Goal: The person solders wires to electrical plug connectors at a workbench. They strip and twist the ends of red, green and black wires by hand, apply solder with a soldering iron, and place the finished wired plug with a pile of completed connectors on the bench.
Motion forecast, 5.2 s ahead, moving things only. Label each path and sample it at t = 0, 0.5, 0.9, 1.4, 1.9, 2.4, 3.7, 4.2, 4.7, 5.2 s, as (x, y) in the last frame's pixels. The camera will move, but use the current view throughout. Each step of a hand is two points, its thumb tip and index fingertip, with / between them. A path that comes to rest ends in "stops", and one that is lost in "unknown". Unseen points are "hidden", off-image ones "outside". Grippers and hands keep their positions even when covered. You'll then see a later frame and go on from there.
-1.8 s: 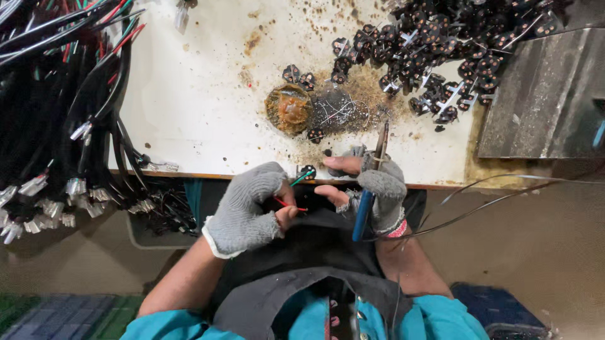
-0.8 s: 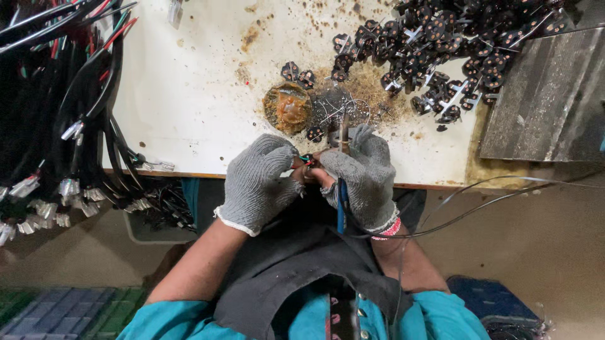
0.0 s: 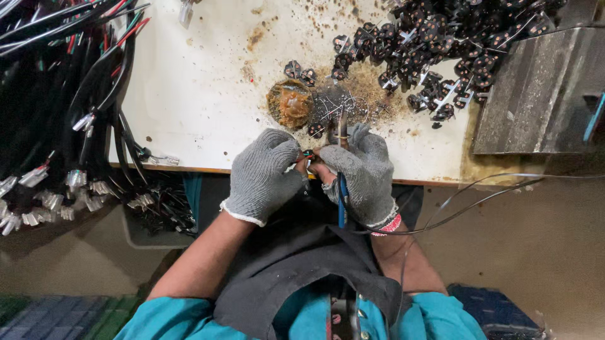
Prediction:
blue-handled soldering iron: (341, 174) (351, 202) (345, 208) (349, 206) (352, 205) (353, 205) (352, 207) (370, 185) (345, 145) (353, 160)
round black plug connector: (316, 130) (316, 130) (316, 130) (316, 130) (316, 130) (316, 130) (316, 130) (316, 130) (314, 128) (326, 148)
right hand: (311, 169)/(322, 151) (330, 193)/(331, 185) (326, 195)/(326, 191) (335, 193)/(330, 181) (334, 197)/(330, 181) (338, 195)/(334, 180) (335, 197)/(328, 182) (350, 189)/(349, 175) (318, 138)/(329, 124) (334, 150)/(340, 140)

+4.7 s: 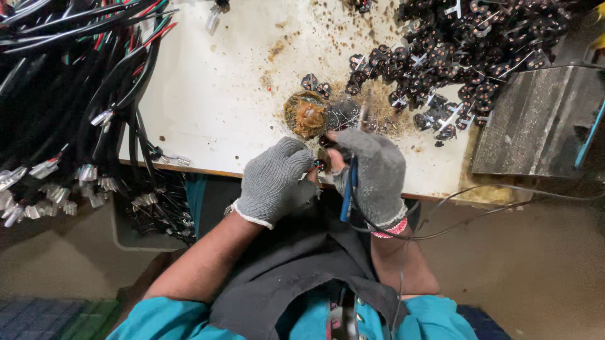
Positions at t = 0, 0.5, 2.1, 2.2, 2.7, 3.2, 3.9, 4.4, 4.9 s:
blue-handled soldering iron: (355, 159) (360, 174) (348, 190) (347, 188) (346, 193) (364, 182) (362, 177) (355, 183) (394, 220)
black cable with round connector attached: (313, 167) (314, 166) (315, 170) (314, 169) (284, 179) hidden hidden hidden hidden
black cable with red and green wire ends: hidden hidden hidden hidden hidden hidden hidden (171, 122) (282, 224)
round black plug connector: (327, 141) (336, 161) (346, 154) (346, 154) (346, 154) (343, 158) (338, 154) (335, 155) (334, 157)
left hand: (313, 172)/(310, 164) (314, 170)/(309, 163) (312, 173)/(308, 165) (311, 172)/(307, 166) (270, 200)/(270, 178) (406, 46)/outside (154, 111)/(136, 103) (136, 163)/(143, 167) (258, 240)/(252, 237)
right hand: (329, 151)/(343, 138) (342, 163)/(349, 154) (331, 173)/(323, 161) (329, 172)/(322, 160) (329, 177)/(324, 164) (356, 170)/(352, 164) (346, 162)/(347, 155) (342, 174)/(343, 173) (352, 211)/(351, 210)

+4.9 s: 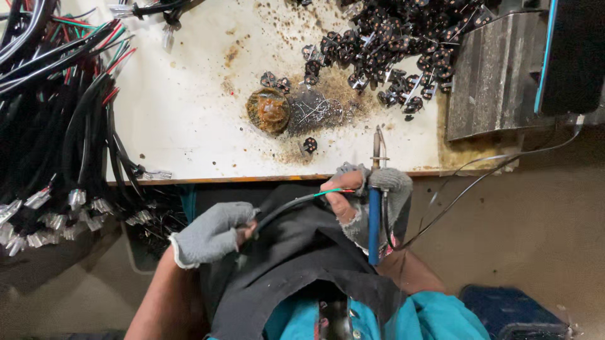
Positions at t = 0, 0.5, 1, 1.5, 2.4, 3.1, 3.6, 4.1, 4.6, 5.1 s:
blue-handled soldering iron: (374, 193) (361, 197) (354, 190) (352, 182) (357, 209) (353, 175) (363, 156) (342, 157) (331, 168) (348, 178)
black cable with red and green wire ends: (269, 216) (299, 201) (284, 183) (288, 173) (286, 190) (285, 180) (224, 141) (227, 116) (249, 166) (288, 162)
left hand: (252, 236)/(247, 235) (303, 206)/(298, 199) (292, 192)/(283, 185) (290, 180)/(287, 174) (297, 195)/(307, 180) (300, 188)/(290, 181) (247, 134)/(237, 138) (248, 115)/(236, 115) (267, 170)/(264, 165) (295, 166)/(287, 163)
right hand: (332, 191)/(332, 191) (316, 196)/(326, 194) (310, 191)/(317, 181) (317, 175)/(316, 171) (321, 201)/(316, 195) (310, 178)/(318, 178) (327, 145)/(342, 138) (323, 149)/(322, 142) (303, 162)/(314, 150) (327, 191)/(336, 157)

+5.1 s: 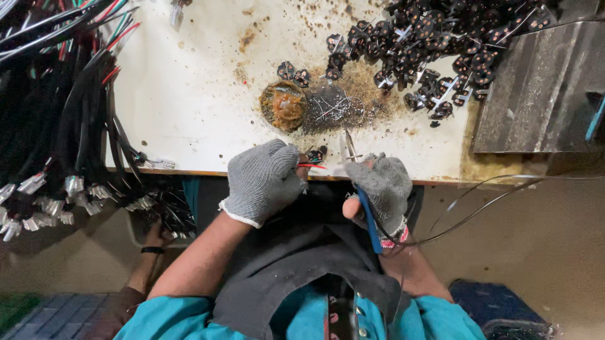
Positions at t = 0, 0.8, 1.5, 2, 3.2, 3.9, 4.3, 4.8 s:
blue-handled soldering iron: (361, 191) (360, 208) (355, 205) (358, 202) (363, 203) (356, 210) (357, 207) (372, 182)
right hand: (338, 204)/(349, 165) (339, 194)/(339, 188) (344, 192)/(334, 182) (339, 193)/(340, 181) (346, 193)/(346, 179) (343, 199)/(336, 189) (340, 200)/(337, 188) (348, 182)/(360, 165)

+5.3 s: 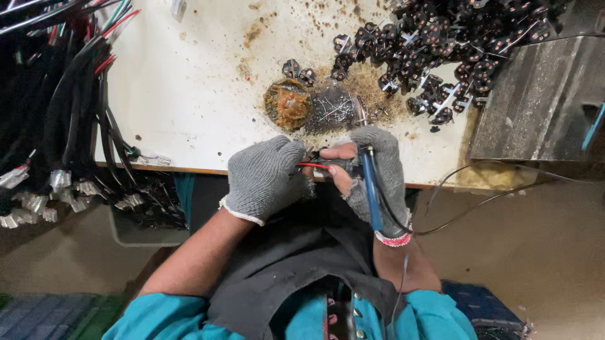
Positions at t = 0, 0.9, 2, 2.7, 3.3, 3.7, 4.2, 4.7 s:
blue-handled soldering iron: (367, 162) (369, 175) (371, 178) (374, 179) (374, 182) (374, 176) (368, 175) (370, 184)
black cable with red and green wire ends: (299, 164) (300, 173) (300, 173) (302, 176) (309, 174) (309, 173) (306, 170) (301, 172)
left hand: (307, 170)/(295, 162) (316, 180)/(303, 160) (314, 179)/(308, 176) (318, 185)/(311, 177) (315, 180)/(309, 175) (314, 179)/(310, 173) (315, 173)/(311, 170) (320, 178)/(309, 175)
right hand: (334, 167)/(356, 139) (332, 168)/(348, 166) (328, 174)/(343, 166) (335, 176)/(366, 163) (340, 173)/(340, 175) (331, 176)/(358, 162) (323, 173)/(331, 170) (329, 174)/(331, 175)

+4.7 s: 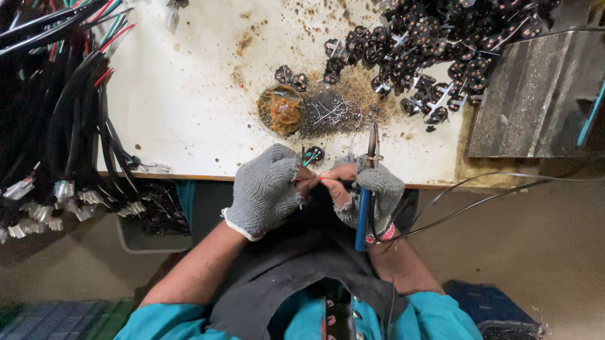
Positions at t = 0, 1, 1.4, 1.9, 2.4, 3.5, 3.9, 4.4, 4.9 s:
blue-handled soldering iron: (367, 187) (365, 166) (361, 171) (363, 192) (339, 183) (336, 182) (342, 183) (349, 206) (342, 207)
black cable with red and green wire ends: (298, 177) (239, 113) (240, 115) (268, 186) (297, 184) (297, 168) (299, 169) (299, 163) (298, 161)
round black plug connector: (315, 154) (249, 78) (247, 82) (300, 168) (314, 179) (306, 164) (306, 165) (304, 160) (303, 159)
left hand: (317, 183)/(305, 179) (262, 116)/(252, 113) (262, 119)/(252, 115) (291, 203)/(280, 199) (298, 202)/(289, 194) (300, 170)/(295, 164) stops
right hand: (326, 177)/(328, 179) (332, 149)/(339, 149) (332, 154)/(337, 154) (313, 192)/(333, 178) (316, 182)/(313, 170) (308, 179)/(316, 163) (309, 194)/(316, 165) (334, 198)/(332, 184) (326, 200)/(323, 185)

